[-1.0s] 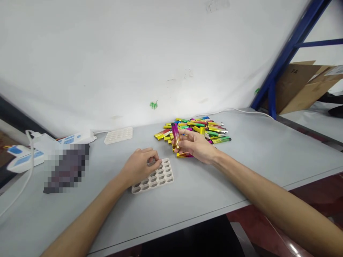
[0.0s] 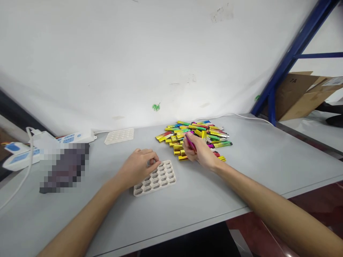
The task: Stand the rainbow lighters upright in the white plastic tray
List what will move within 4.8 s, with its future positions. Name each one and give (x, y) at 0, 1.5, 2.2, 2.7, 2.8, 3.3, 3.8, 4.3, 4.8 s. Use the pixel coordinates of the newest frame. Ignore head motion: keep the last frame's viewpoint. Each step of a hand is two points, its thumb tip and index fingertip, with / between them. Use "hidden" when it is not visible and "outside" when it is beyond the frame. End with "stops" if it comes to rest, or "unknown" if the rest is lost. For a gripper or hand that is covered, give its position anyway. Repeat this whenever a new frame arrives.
white plastic tray: (155, 178) (159, 175) (163, 172) (165, 172) (166, 172) (165, 173) stops
magenta and gold lighter: (191, 143) (189, 146) (190, 145) (194, 143) (194, 141) (194, 142) (165, 153) (148, 159) (148, 160)
left hand: (160, 162)/(156, 165) (163, 159)/(162, 164) (161, 188)/(162, 163) (164, 192)/(162, 162) (162, 193)/(161, 162) (156, 193)/(150, 170) (156, 195)/(150, 170) (155, 197)/(156, 165) (154, 194)/(150, 171)
right hand: (186, 132)/(190, 148) (183, 134)/(191, 154) (185, 132)/(193, 150) (191, 131)/(195, 146) (190, 129)/(195, 146) (191, 129)/(190, 146) (159, 152)/(166, 153) (142, 164)/(147, 160) (148, 159)/(155, 160)

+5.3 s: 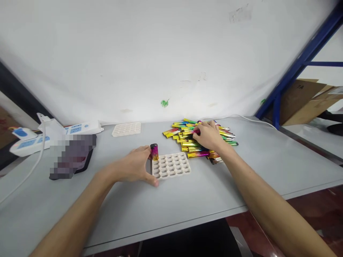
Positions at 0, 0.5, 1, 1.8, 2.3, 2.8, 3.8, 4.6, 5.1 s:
white plastic tray: (171, 166) (171, 167) (171, 167) (171, 167) (171, 167) (170, 171) (164, 170) stops
magenta and gold lighter: (155, 152) (155, 152) (154, 152) (155, 152) (156, 153) (156, 154) (146, 154) stops
magenta and gold lighter: (196, 133) (193, 122) (187, 134) (190, 136) (172, 145) (165, 152) (155, 154) stops
blue and gold lighter: hidden hidden hidden hidden hidden hidden (187, 136) (178, 140) (187, 137)
left hand: (161, 185)/(152, 163) (158, 157)/(155, 158) (158, 159)/(152, 160) (159, 158)/(152, 159) (160, 160)/(155, 161) (166, 162)/(158, 160) (160, 163)/(154, 161) (163, 162)/(155, 160) (163, 163)/(158, 159)
right hand: (195, 133)/(195, 132) (193, 118)/(193, 121) (184, 124)/(186, 136) (188, 124)/(192, 140) (169, 143)/(170, 140) (161, 155)/(166, 149) (188, 137)/(186, 134) (176, 136)/(179, 143) (177, 132)/(175, 136)

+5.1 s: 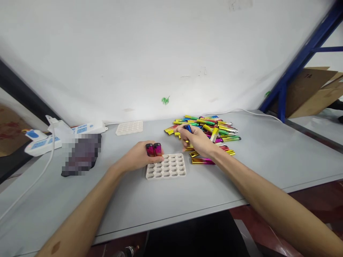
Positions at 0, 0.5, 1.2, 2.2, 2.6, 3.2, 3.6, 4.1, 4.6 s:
blue and gold lighter: (188, 133) (184, 134) (185, 136) (167, 148) (165, 150) (160, 149) stops
green and gold lighter: hidden hidden hidden hidden hidden (193, 143) (181, 137) (180, 140) (190, 136)
left hand: (165, 159)/(161, 155) (165, 159)/(161, 155) (166, 158)/(162, 156) (168, 161)/(158, 157) (167, 158)/(157, 156) (163, 157)/(153, 155) (163, 157)/(154, 154) (163, 157)/(154, 155) (160, 150)/(160, 146)
right hand: (177, 128)/(176, 132) (179, 125)/(179, 135) (180, 125)/(186, 143) (165, 151)/(168, 146) (172, 141)/(174, 143) (194, 147)/(194, 143) (180, 139)/(178, 137) (179, 136)/(181, 140) (187, 123)/(180, 133)

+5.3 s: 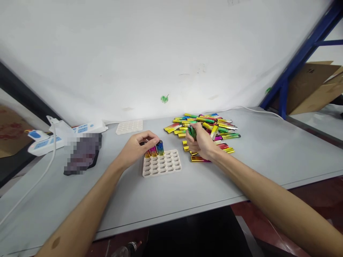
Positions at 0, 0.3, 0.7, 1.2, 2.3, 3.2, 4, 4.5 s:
magenta and gold lighter: (146, 151) (146, 151) (146, 148) (146, 148) (148, 149) (143, 150) (142, 152) (140, 147)
magenta and gold lighter: (153, 150) (153, 150) (153, 147) (153, 147) (154, 148) (151, 149) (150, 144) (149, 132)
blue and gold lighter: (160, 148) (160, 148) (160, 148) (160, 147) (161, 145) (157, 135) stops
green and gold lighter: (192, 133) (193, 132) (192, 132) (170, 145) (168, 143) (164, 132) stops
silver and gold lighter: hidden hidden hidden hidden hidden hidden (186, 109) (181, 114)
left hand: (159, 139)/(158, 143) (160, 138)/(158, 143) (163, 144)/(160, 144) (164, 147)/(160, 144) (166, 147)/(168, 140) (152, 155)/(138, 128) (153, 164)/(151, 153) (152, 162)/(150, 153)
right hand: (189, 123)/(195, 139) (189, 121)/(195, 138) (191, 119)/(190, 137) (170, 143)/(170, 138) (178, 134)/(178, 139) (216, 135)/(212, 135) (185, 118)/(190, 136) (184, 121)/(182, 139)

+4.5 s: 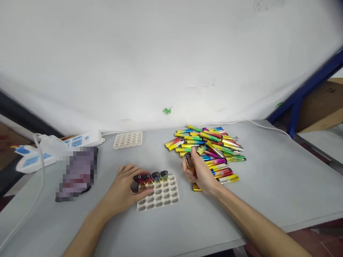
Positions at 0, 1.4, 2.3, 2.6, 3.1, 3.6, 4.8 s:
silver and gold lighter: (189, 163) (176, 171) stops
magenta and gold lighter: (198, 188) (198, 188) (198, 188) (205, 187) (219, 177) (196, 165) (184, 175)
left hand: (152, 188)/(150, 175) (150, 197)/(146, 175) (150, 194)/(141, 183) (152, 190)/(141, 184) (141, 198)/(130, 183) (160, 216)/(156, 194) (161, 209)/(157, 193)
right hand: (189, 148)/(185, 168) (171, 172)/(176, 166) (197, 157)/(195, 159) (211, 192)/(211, 182) (217, 181)/(219, 180) (195, 151)/(194, 173) (180, 180)/(179, 180)

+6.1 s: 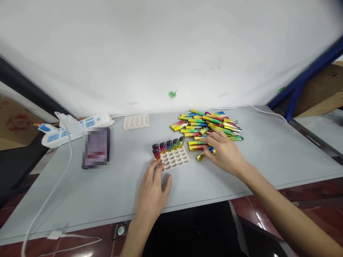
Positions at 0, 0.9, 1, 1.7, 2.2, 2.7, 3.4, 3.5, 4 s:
blue and gold lighter: (203, 155) (201, 135) (201, 137) (204, 145) (206, 144) (195, 146) (167, 155) stops
right hand: (204, 147)/(200, 143) (201, 128)/(197, 138) (201, 129)/(195, 138) (202, 135)/(208, 152) (204, 133)/(208, 149) (191, 148)/(192, 146) (166, 157)/(167, 153) (164, 157)/(167, 152) (207, 151)/(208, 148)

